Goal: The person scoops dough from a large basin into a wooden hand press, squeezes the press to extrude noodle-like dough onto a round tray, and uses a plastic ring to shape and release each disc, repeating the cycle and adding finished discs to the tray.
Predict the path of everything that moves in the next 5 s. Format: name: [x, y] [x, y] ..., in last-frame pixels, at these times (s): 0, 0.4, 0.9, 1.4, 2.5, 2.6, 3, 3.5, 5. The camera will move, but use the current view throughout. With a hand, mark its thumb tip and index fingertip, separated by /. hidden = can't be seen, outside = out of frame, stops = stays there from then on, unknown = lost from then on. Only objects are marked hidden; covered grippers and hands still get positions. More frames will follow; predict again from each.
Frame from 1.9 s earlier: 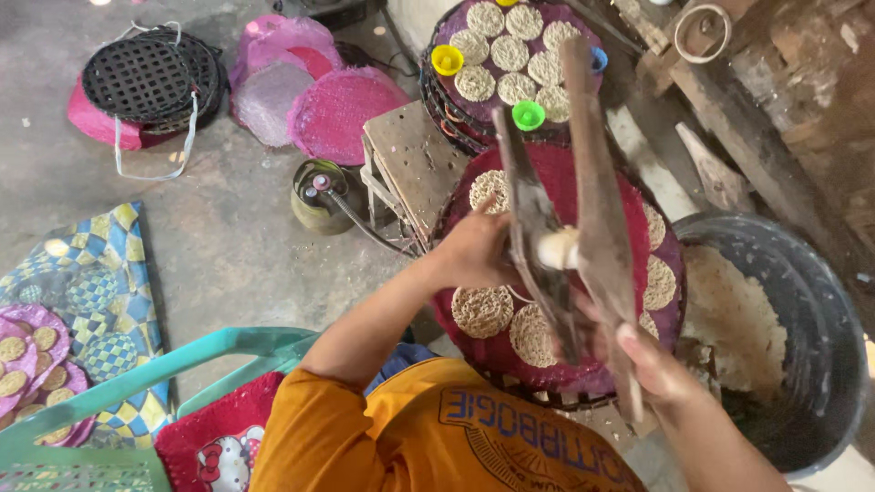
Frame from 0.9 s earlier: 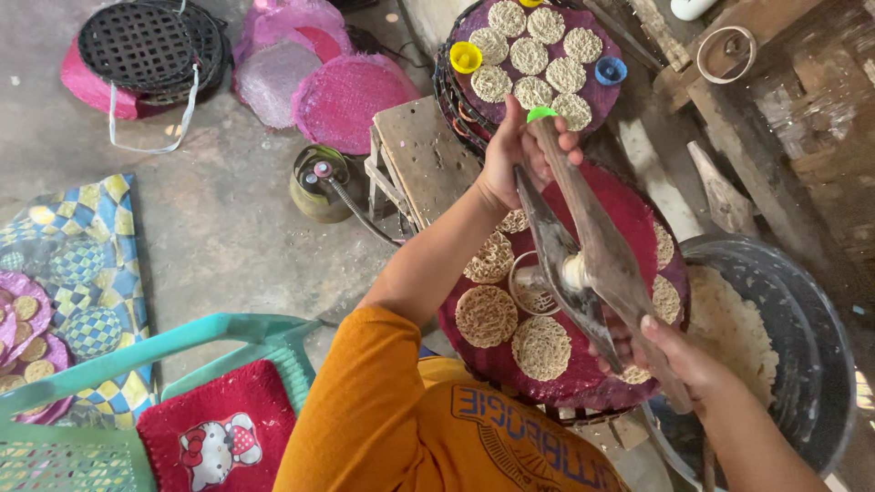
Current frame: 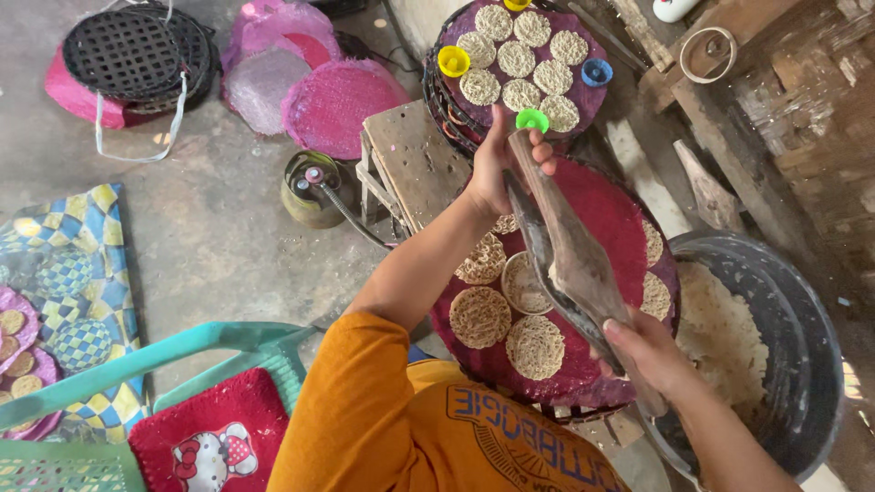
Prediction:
wooden press half with plunger: [581, 267] [611, 278] [440, 231] [312, 253] [608, 295] [652, 319] [667, 348] [626, 337] [661, 338]
wooden press half with metal barrel: [547, 271] [573, 282] [467, 286] [366, 291] [566, 292] [612, 310] [628, 343] [593, 335] [627, 320]
white plastic ring: [530, 283] [530, 283] [530, 283] [525, 278] [581, 335] [587, 341] stops
left hand: [494, 95]/[541, 133] [505, 104]/[575, 133] [468, 252]/[463, 226] [388, 278]/[380, 251] [568, 309]/[576, 278] [602, 316]/[636, 256] [599, 165]/[671, 182] [566, 162]/[618, 182] [604, 302]/[573, 330]
right hand: [611, 326]/[598, 326] [644, 343]/[626, 337] [559, 273]/[564, 271] [553, 274]/[560, 276] [637, 386]/[585, 362] [676, 403]/[604, 384] [697, 390]/[651, 422] [653, 379]/[626, 406] [686, 404]/[650, 422]

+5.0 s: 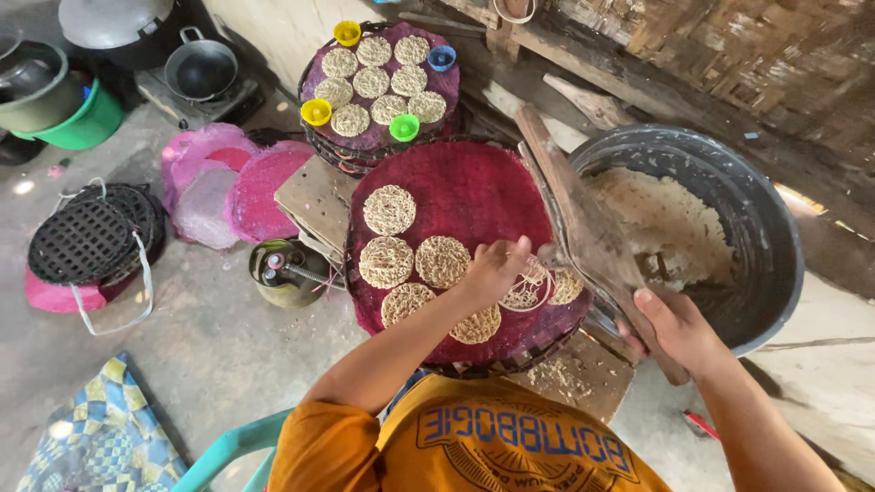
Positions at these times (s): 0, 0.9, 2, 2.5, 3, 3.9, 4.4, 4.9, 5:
wooden press half with plunger: [595, 246] [656, 282] [631, 263] [580, 297] [571, 332] [584, 344] [600, 338] stops
wooden press half with metal barrel: [561, 246] [590, 289] [455, 252] [423, 290] [414, 335] [442, 346] [466, 332] [474, 326] [481, 322]
wooden-handled dough spatula: [662, 273] hidden [680, 288] [719, 268] [693, 276] [739, 336] [703, 326] [695, 336] [704, 334]
left hand: [525, 241]/[529, 278] [559, 298]/[554, 284] [518, 272]/[504, 250] [477, 302]/[463, 285] [475, 353]/[458, 326] [493, 364]/[483, 326] [508, 335]/[503, 299] [509, 316]/[512, 286] [514, 306]/[520, 280]
right hand: [641, 292]/[626, 325] [633, 288]/[668, 225] [670, 298]/[675, 288] [715, 268]/[710, 270] [677, 275]/[679, 272] [727, 340]/[736, 346] [705, 337]/[706, 336] [680, 342]/[690, 342] [685, 337]/[691, 339]

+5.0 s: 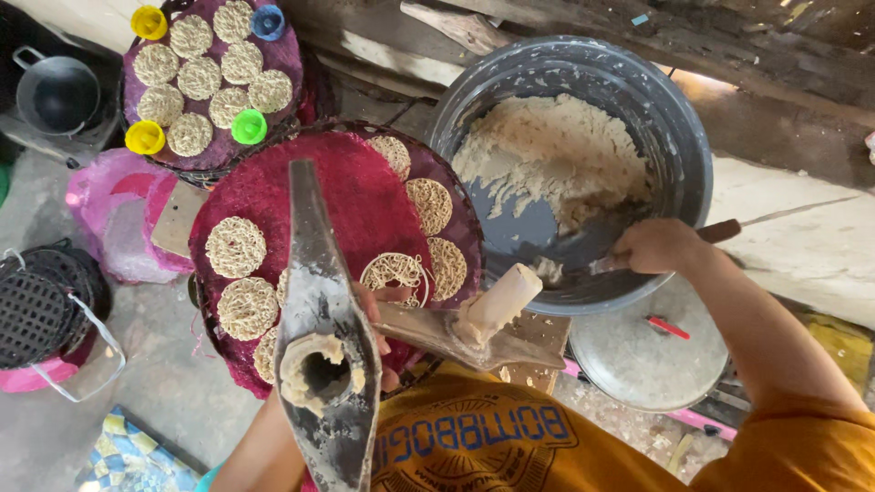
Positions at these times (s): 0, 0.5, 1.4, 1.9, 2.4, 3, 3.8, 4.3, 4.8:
wooden press half with plunger: [472, 339] [526, 299] [527, 293] [522, 288] [511, 275] [502, 277] [521, 283] [505, 268] [518, 284]
wooden press half with metal barrel: [324, 372] [492, 257] [497, 235] [492, 245] [470, 217] [460, 227] [490, 229] [465, 214] [488, 230]
wooden-handled dough spatula: [629, 257] [670, 187] [631, 276] [647, 242] [632, 248] [619, 201] [621, 223] [638, 195] [610, 220]
left hand: [354, 344]/[373, 298] [504, 277]/[503, 230] [480, 230]/[477, 214] [495, 240]/[490, 206] [470, 216]/[463, 187] [468, 220]/[467, 186] [486, 225]/[483, 195] [465, 208]/[464, 185] [483, 225]/[480, 193]
right hand: [611, 264]/[621, 262] [712, 220]/[692, 184] [583, 285]/[563, 266] [597, 257]/[624, 257] [650, 253]/[681, 235] [614, 214]/[644, 196] [566, 252]/[565, 246] [632, 218]/[661, 196] [546, 246]/[551, 242]

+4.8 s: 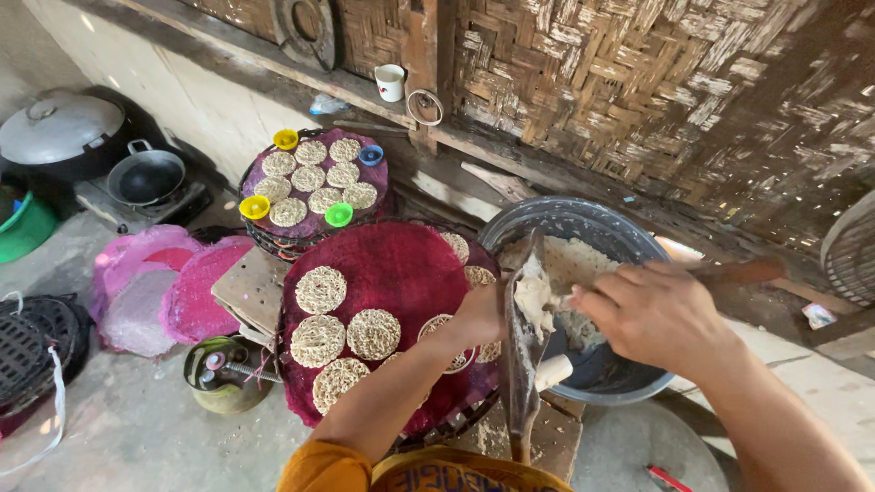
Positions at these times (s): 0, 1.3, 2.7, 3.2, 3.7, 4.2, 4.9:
wooden press half with plunger: [543, 376] [554, 352] [517, 350] [522, 373] [525, 337] [496, 322] [574, 284]
wooden press half with metal barrel: [521, 325] [533, 299] [470, 279] [400, 314] [451, 334] [461, 328] [518, 339]
wooden-handled dough spatula: [636, 290] [664, 281] [627, 327] [612, 380] stops
left hand: [518, 319]/[517, 295] [531, 303]/[528, 284] [485, 277]/[488, 267] [407, 316]/[433, 276] [452, 364]/[457, 329] [474, 355]/[474, 321] [459, 233]/[471, 163]
right hand: [591, 306]/[594, 303] [657, 293]/[673, 276] [627, 342]/[640, 333] [580, 370]/[506, 367] [515, 405]/[539, 310] [505, 399]/[518, 297] [647, 374]/[577, 375]

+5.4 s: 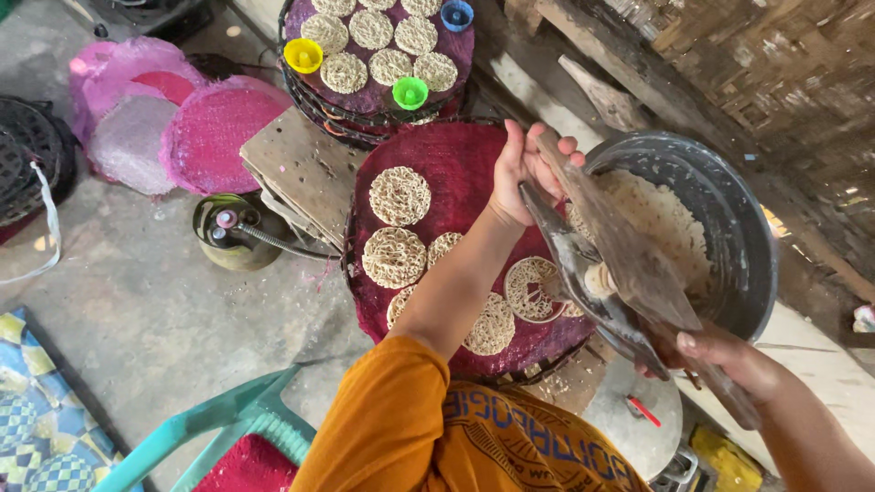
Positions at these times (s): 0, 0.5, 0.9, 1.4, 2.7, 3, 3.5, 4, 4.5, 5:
wooden press half with plunger: [636, 273] [602, 281] [617, 288] [487, 237] [253, 298] [261, 299] [272, 291] [273, 289] [273, 298] [269, 299]
wooden press half with metal barrel: [588, 284] [556, 285] [573, 297] hidden [340, 311] [344, 313] [348, 306] stops
left hand: [508, 116]/[541, 121] [482, 118]/[512, 134] [493, 120]/[549, 122] [499, 266]/[498, 229] [330, 249]/[352, 267] [335, 243]/[361, 275] [340, 263]/[351, 243] [346, 256]/[359, 248] [343, 264]/[357, 254] [343, 268]/[355, 262]
right hand: [681, 341]/[646, 348] [642, 358]/[610, 354] [660, 364]/[624, 358] [585, 284]/[563, 257] [556, 284]/[561, 280] [562, 281]/[556, 272] [571, 300]/[551, 281] [570, 309]/[552, 282] [568, 294]/[555, 276] [570, 291]/[562, 277]

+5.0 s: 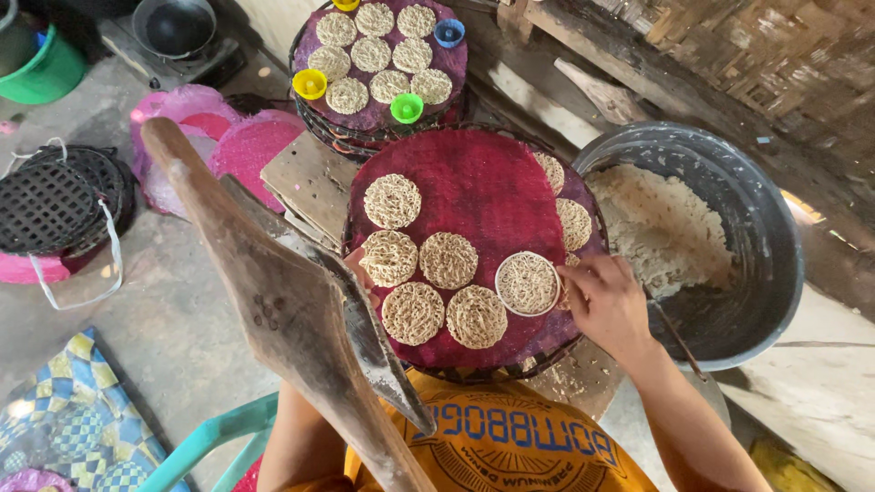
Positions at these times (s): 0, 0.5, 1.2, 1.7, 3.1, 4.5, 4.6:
wooden press half with plunger: [280, 303] [279, 304] [260, 313] [264, 313] [264, 332] [250, 337] [258, 338]
wooden press half with metal barrel: [355, 312] [354, 310] [336, 309] [339, 313] [340, 331] [328, 338] [336, 338]
white plastic ring: [528, 284] [528, 284] [497, 230] [505, 246] stops
round tray with dark red mesh: [473, 253] [473, 253] [473, 253] [478, 252] [495, 251] [472, 236] [471, 240]
left hand: [346, 273]/[360, 268] [342, 274]/[354, 273] [333, 283]/[342, 287] [337, 288]/[344, 297] [334, 304]/[344, 315] [354, 321]/[346, 301] [358, 320]/[350, 295]
right hand: [571, 286]/[561, 273] [559, 271]/[566, 271] [527, 215]/[536, 212] [587, 175]/[597, 184] [616, 239]/[608, 247] [501, 359]/[491, 334] [493, 368]/[482, 355]

